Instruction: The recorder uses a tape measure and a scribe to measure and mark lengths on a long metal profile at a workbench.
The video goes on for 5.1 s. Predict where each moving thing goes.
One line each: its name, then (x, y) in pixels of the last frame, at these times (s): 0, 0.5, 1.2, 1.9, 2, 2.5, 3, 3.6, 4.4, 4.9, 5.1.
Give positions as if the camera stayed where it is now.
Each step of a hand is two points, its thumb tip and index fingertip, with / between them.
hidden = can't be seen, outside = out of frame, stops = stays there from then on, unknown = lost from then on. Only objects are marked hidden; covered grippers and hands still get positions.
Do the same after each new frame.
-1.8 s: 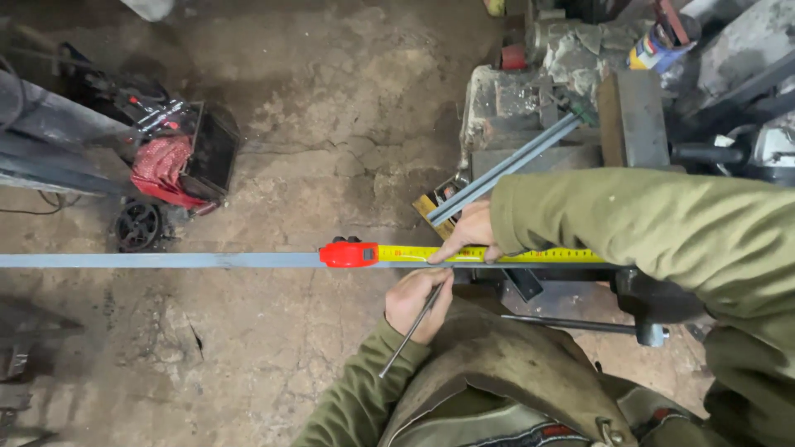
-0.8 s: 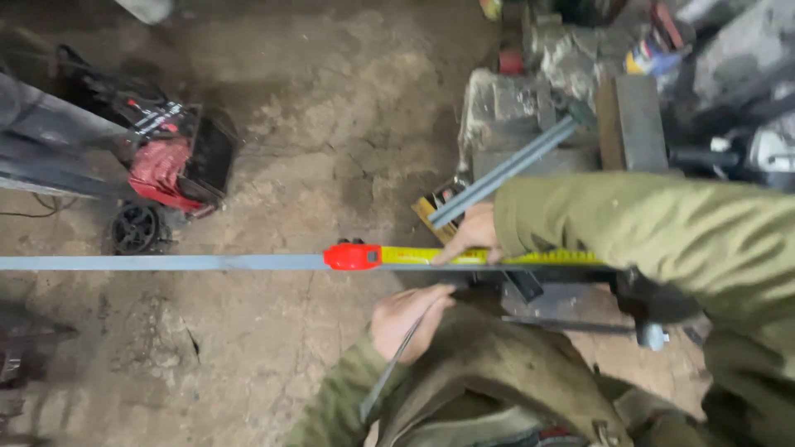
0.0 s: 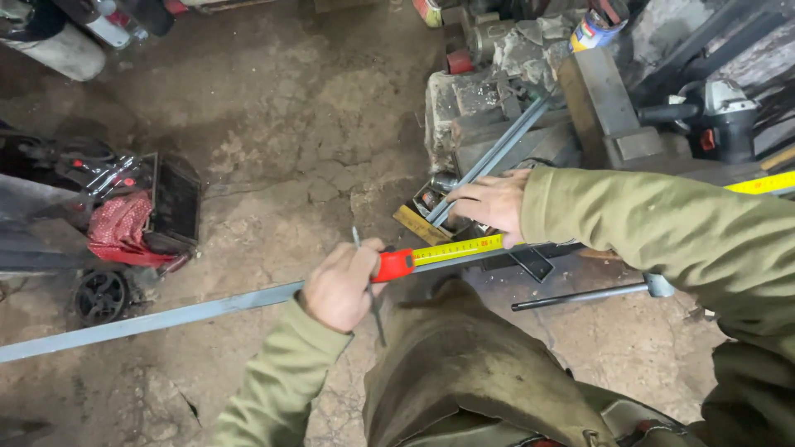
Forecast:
red tape measure with yellow blade: (390, 264) (249, 298) (231, 295) (232, 302) (241, 301) (332, 286) (324, 284) (316, 285) stops
thin metal scribe: (369, 287) (229, 323) (208, 314) (213, 319) (220, 318) (315, 303) (307, 341) (381, 348) (393, 344) stops
left hand: (384, 283)/(379, 254) (223, 314)/(230, 296) (205, 309)/(211, 282) (212, 321)/(208, 300) (218, 321)/(216, 296) (318, 300)/(312, 285) (331, 313)/(301, 278) (412, 302)/(407, 290) (422, 294)/(417, 285) stops
right hand: (513, 245)/(450, 217) (510, 258)/(457, 235) (485, 255)/(447, 244) (469, 266)/(414, 280) (469, 269)/(411, 283) (460, 270)/(400, 286) (454, 271)/(393, 284) (448, 260)/(390, 285) stops

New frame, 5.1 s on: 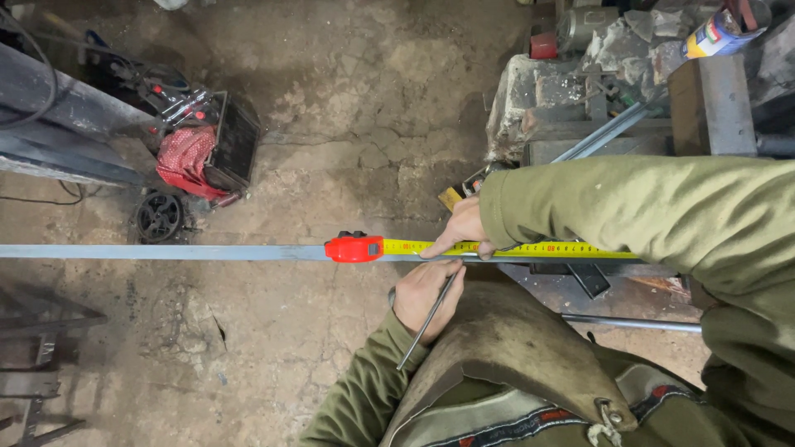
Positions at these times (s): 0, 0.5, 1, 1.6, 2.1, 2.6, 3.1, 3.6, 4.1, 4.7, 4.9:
red tape measure with yellow blade: (354, 248) (355, 248) (354, 249) (356, 241) (374, 246) (363, 242) (283, 243) (222, 248) (245, 245) (248, 250) (245, 252)
thin metal scribe: (427, 320) (415, 329) (423, 318) (405, 347) (361, 266) (346, 260) (262, 264) (203, 267) (226, 264) (231, 272) (228, 272)
left hand: (462, 275)/(456, 266) (457, 279)/(454, 271) (462, 275)/(459, 267) (451, 297)/(455, 283) (384, 262)/(369, 230) (368, 258)/(362, 228) (284, 261)/(268, 242) (221, 262)/(201, 250) (245, 257)/(227, 244) (248, 262)/(233, 246) (241, 265)/(234, 245)
right hand: (490, 252)/(424, 262) (490, 253)/(424, 260) (492, 253)/(427, 261) (490, 254)/(427, 260) (499, 250)/(431, 255) (513, 248)/(466, 201) (528, 225)/(500, 198) (529, 221)/(500, 195) (521, 223)/(492, 192) (512, 223)/(477, 196) (510, 223)/(479, 197)

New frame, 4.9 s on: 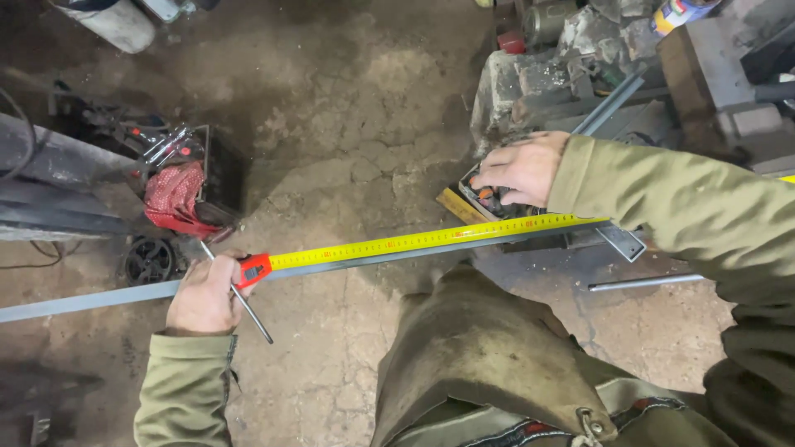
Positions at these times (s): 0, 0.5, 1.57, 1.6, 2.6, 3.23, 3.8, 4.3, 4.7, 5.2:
red tape measure with yellow blade: (251, 269) (249, 270) (305, 266) (309, 265) (359, 254) stops
thin metal scribe: (236, 292) (234, 294) (288, 286) (292, 286) (394, 320) (417, 320) (419, 321) (418, 319) (415, 316) (421, 317)
left hand: (249, 283)/(239, 264) (244, 283)/(239, 262) (303, 279)/(282, 267) (307, 278)/(287, 266) (434, 287)/(430, 274) (447, 272)/(440, 264) (448, 270)/(441, 264) stops
right hand: (508, 207)/(474, 186) (469, 258)/(419, 258) (473, 250)/(415, 271) (473, 250)/(415, 271) (472, 241)/(415, 265) (474, 245)/(413, 263) (473, 244)/(414, 263) stops

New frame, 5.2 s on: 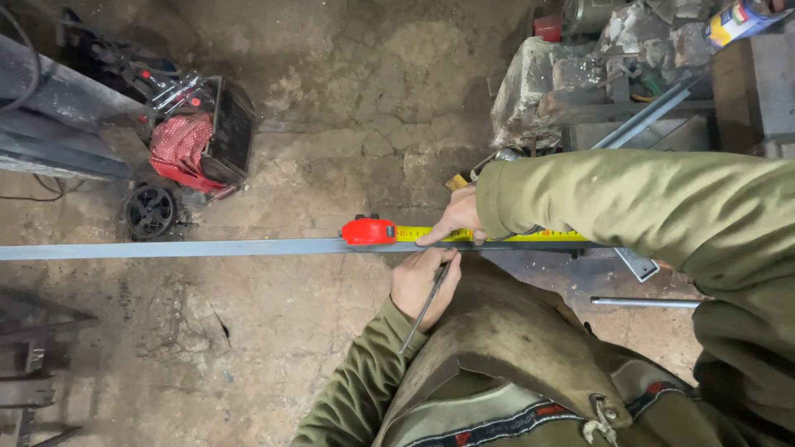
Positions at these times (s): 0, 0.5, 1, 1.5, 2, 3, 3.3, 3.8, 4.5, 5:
red tape measure with yellow blade: (369, 231) (367, 239) (364, 244) (286, 252) (208, 232) (191, 257) (230, 248) (232, 247) (311, 247) (301, 249)
thin metal scribe: (425, 308) (403, 317) (349, 262) (268, 272) (187, 250) (175, 274) (218, 258) (204, 255) (246, 277) (324, 302)
left hand: (459, 259)/(451, 256) (452, 280)/(449, 273) (374, 257)/(358, 224) (291, 266)/(279, 237) (212, 245)/(197, 216) (198, 266)/(171, 253) (227, 250)/(225, 241) (227, 256)/(217, 245) (275, 277)/(243, 250) (370, 288)/(372, 276)
right hand: (482, 233)/(420, 252) (480, 238)/(419, 250) (470, 247)/(405, 246) (500, 222)/(471, 190) (490, 206)/(480, 183) (443, 254)/(397, 258) (466, 242)/(416, 246) (432, 237)/(413, 244) (418, 256)/(378, 261) (422, 249)/(363, 261)

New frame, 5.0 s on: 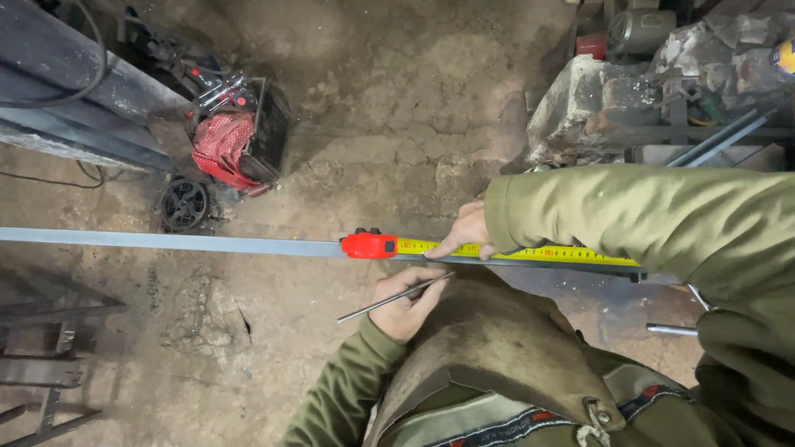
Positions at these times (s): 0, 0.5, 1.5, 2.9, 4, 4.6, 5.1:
red tape measure with yellow blade: (369, 245) (367, 247) (370, 246) (373, 247) (353, 220) (341, 277) (420, 317)
thin metal scribe: (395, 298) (410, 317) (431, 318) (426, 313) (333, 246) (301, 298) (381, 338)
left hand: (441, 287)/(443, 275) (451, 280)/(448, 272) (460, 274)/(455, 267) (461, 275)/(455, 268) (360, 237)/(348, 204) (350, 295)/(304, 293) (425, 337)/(402, 313)
right hand: (490, 252)/(429, 261) (490, 258)/(428, 261) (490, 255)/(431, 261) (491, 254)/(431, 260) (457, 259)/(436, 237) (424, 249)/(396, 250) (462, 298)/(440, 297)

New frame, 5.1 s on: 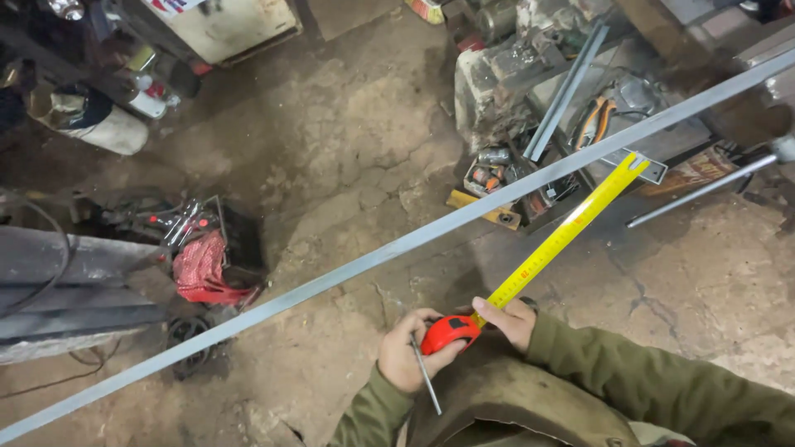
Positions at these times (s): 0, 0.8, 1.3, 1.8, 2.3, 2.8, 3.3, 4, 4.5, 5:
red tape measure with yellow blade: (450, 333) (488, 360) (476, 337) (481, 332) (476, 333) (458, 345) (447, 334) (575, 239) (570, 175) (573, 177)
thin metal scribe: (421, 363) (468, 379) (443, 346) (448, 335) (439, 336) (421, 342) (413, 328) (430, 296) (457, 294) (469, 257)
metal try square: (634, 164) (634, 164) (634, 164) (634, 164) (634, 164) (634, 164) (634, 164) hidden hidden (608, 191)
left hand: (459, 346)/(431, 332) (496, 357)/(468, 358) (475, 331)/(451, 329) (479, 325)/(456, 321) (472, 322)/(448, 321) (454, 335)/(434, 329) (444, 323)/(425, 319) (445, 280)/(467, 287) (468, 274)/(488, 283) (488, 258)/(486, 265)
right hand: (480, 303)/(463, 312) (553, 362)/(561, 348) (544, 344)/(567, 352) (543, 345)/(568, 358) (522, 352)/(530, 333) (474, 371)/(486, 333) (433, 373)/(465, 313) (563, 261)/(579, 218) (583, 214)/(583, 185) (568, 231)/(604, 212)

